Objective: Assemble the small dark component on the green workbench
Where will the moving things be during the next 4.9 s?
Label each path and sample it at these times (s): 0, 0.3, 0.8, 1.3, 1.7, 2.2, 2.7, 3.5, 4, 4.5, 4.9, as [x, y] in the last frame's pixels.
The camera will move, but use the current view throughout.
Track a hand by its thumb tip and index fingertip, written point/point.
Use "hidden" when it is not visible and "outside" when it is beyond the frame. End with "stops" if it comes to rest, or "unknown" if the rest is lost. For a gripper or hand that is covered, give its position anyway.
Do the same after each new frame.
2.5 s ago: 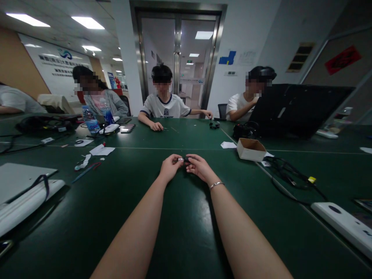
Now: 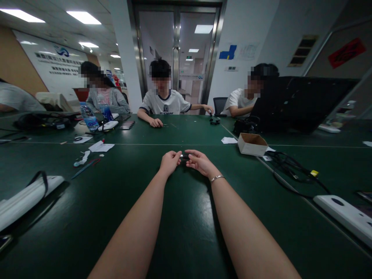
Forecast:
left hand: [181, 151]/[180, 158] [180, 152]/[180, 159] [179, 151]/[181, 159] [179, 153]/[179, 151] [179, 153]/[180, 151] [177, 153]/[178, 150] [177, 153]/[180, 151] [178, 152]/[180, 150] [178, 154]/[181, 151] [179, 155]/[181, 150] [180, 152]/[180, 155]

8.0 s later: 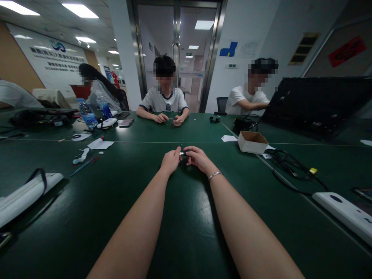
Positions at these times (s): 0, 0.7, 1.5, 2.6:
left hand: [180, 147]/[181, 158] [181, 151]/[183, 150] stops

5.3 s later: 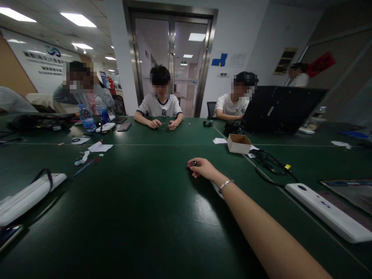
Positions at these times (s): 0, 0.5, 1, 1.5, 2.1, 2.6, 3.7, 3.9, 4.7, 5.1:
small black component: [192, 164] [184, 158] [181, 157] [182, 158] [180, 156] [177, 156] stops
right hand: [190, 169]/[188, 164] [181, 164]/[180, 160] [177, 160]/[177, 157] [177, 160]/[181, 154] [181, 159]/[177, 154] [179, 157]/[179, 154] [180, 158]/[179, 153] stops

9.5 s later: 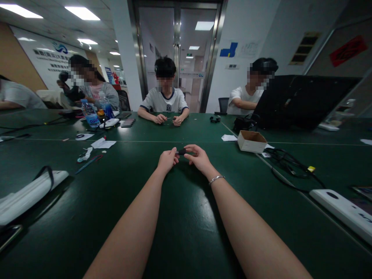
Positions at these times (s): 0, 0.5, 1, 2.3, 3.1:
left hand: [176, 147]/[178, 157] [176, 146]/[177, 157] [180, 152]/[181, 150] stops

